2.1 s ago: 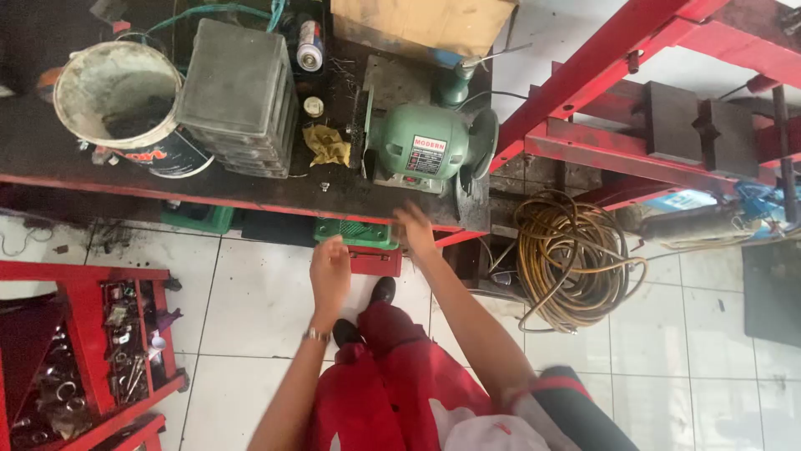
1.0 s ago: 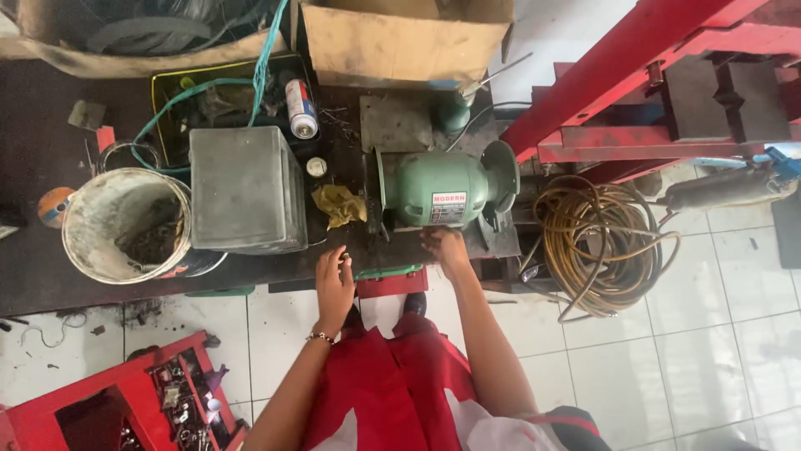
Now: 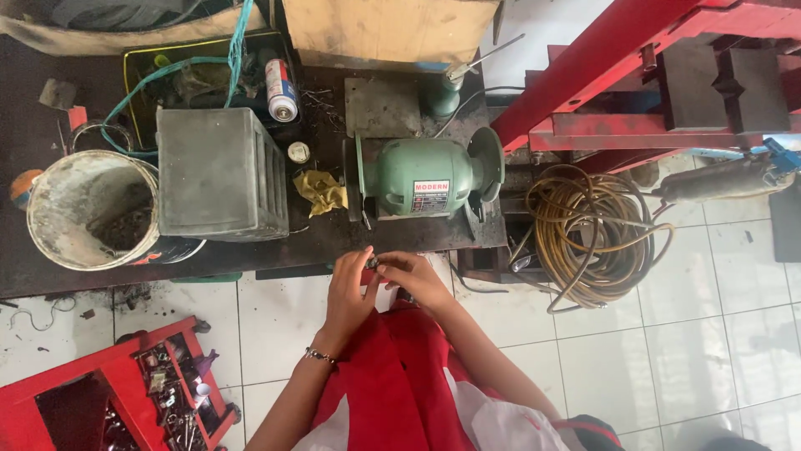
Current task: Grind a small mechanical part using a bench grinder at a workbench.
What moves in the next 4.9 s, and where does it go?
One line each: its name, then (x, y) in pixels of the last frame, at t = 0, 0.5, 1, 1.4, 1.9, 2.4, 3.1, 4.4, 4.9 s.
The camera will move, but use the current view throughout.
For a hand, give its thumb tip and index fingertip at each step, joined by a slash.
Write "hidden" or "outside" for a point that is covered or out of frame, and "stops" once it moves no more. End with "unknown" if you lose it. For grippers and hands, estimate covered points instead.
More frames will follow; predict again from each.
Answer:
small metal part: (372, 263) (374, 277) (379, 279) (383, 277) (380, 272) (380, 262) (345, 270) (341, 218) (342, 218)
left hand: (377, 274)/(370, 248) (373, 287)/(371, 270) (377, 286)/(372, 274) (378, 280)/(377, 278) (372, 273)/(374, 277) (356, 276)/(367, 282) (344, 282)/(342, 271) (302, 258)/(312, 251) (302, 258)/(311, 252)
right hand: (384, 269)/(376, 259) (383, 279)/(380, 274) (388, 282)/(383, 276) (386, 286)/(385, 278) (384, 282)/(382, 269) (389, 272)/(385, 265) (356, 272)/(353, 270) (347, 225)/(353, 222) (348, 223)/(351, 225)

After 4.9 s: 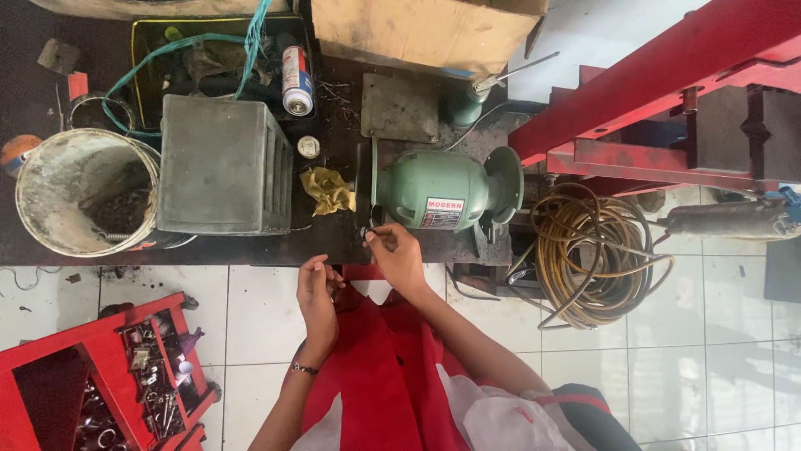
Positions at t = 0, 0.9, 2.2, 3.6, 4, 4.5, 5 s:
small metal part: (365, 232) (369, 232) (370, 233) (371, 258) (371, 260) (369, 260) (375, 231)
left hand: (318, 266)/(327, 259) (318, 266)/(326, 259) (319, 269)/(327, 261) (369, 270)/(365, 253) (371, 272)/(362, 247) (367, 272)/(357, 242) (359, 273)/(344, 250)
right hand: (370, 235)/(372, 236) (376, 233)/(373, 233) (380, 232)/(375, 232) (382, 266)/(379, 251) (385, 259)/(375, 256) (381, 263)/(378, 258) (377, 236)/(382, 232)

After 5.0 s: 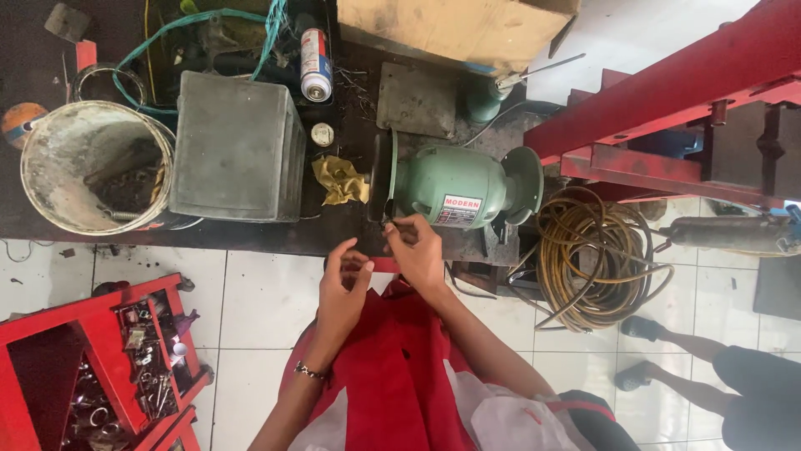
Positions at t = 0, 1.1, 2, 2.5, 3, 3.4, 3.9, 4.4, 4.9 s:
left hand: (369, 265)/(355, 240) (349, 259)/(352, 251) (335, 256)/(353, 262) stops

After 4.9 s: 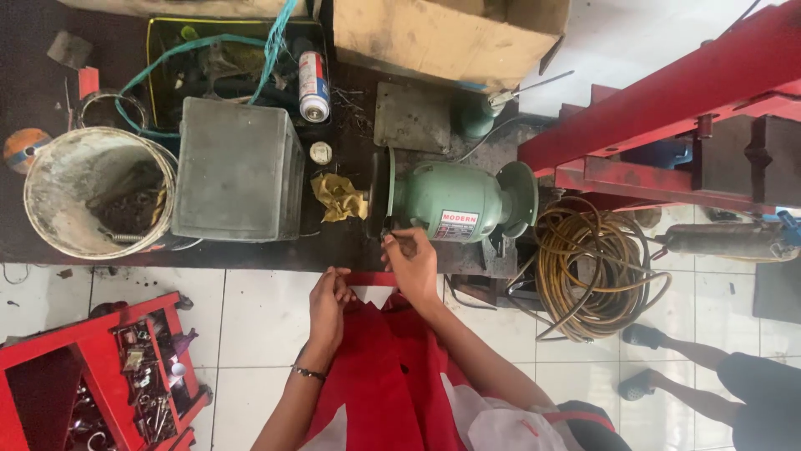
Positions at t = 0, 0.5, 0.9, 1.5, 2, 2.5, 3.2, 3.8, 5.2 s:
small metal part: (386, 233) (388, 236) (385, 233) (386, 230) (390, 235) (387, 230) (396, 249) (405, 271) hidden
left hand: (331, 270)/(349, 275) (329, 271)/(348, 275) (331, 271)/(348, 275) (333, 270)/(351, 274) (331, 270)/(349, 274) (331, 271)/(349, 276) (344, 272)/(357, 269) (404, 282)/(397, 258) (391, 258)/(386, 256)
right hand: (388, 237)/(392, 236) (391, 242)/(394, 239) (389, 236)/(393, 235) (390, 234)/(393, 232) (392, 239)/(396, 239) (392, 233)/(395, 233) (408, 246)/(403, 244) (417, 264)/(404, 266) (394, 269)/(400, 257)

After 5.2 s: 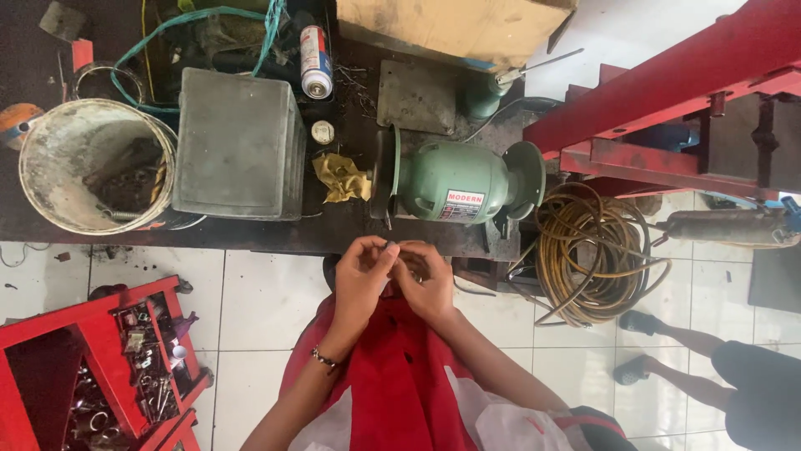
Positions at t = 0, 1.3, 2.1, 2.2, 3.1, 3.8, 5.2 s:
left hand: (392, 249)/(387, 247) (366, 245)/(366, 240) (360, 246)/(363, 240) (360, 245)/(362, 240) (370, 243)/(368, 234) (369, 246)/(367, 240) (375, 240)/(372, 232)
right hand: (396, 260)/(402, 248) (387, 224)/(393, 222) (384, 228)/(390, 225) (385, 228)/(391, 227) (384, 231)/(392, 228) (383, 234)/(392, 230) (390, 232)/(397, 232)

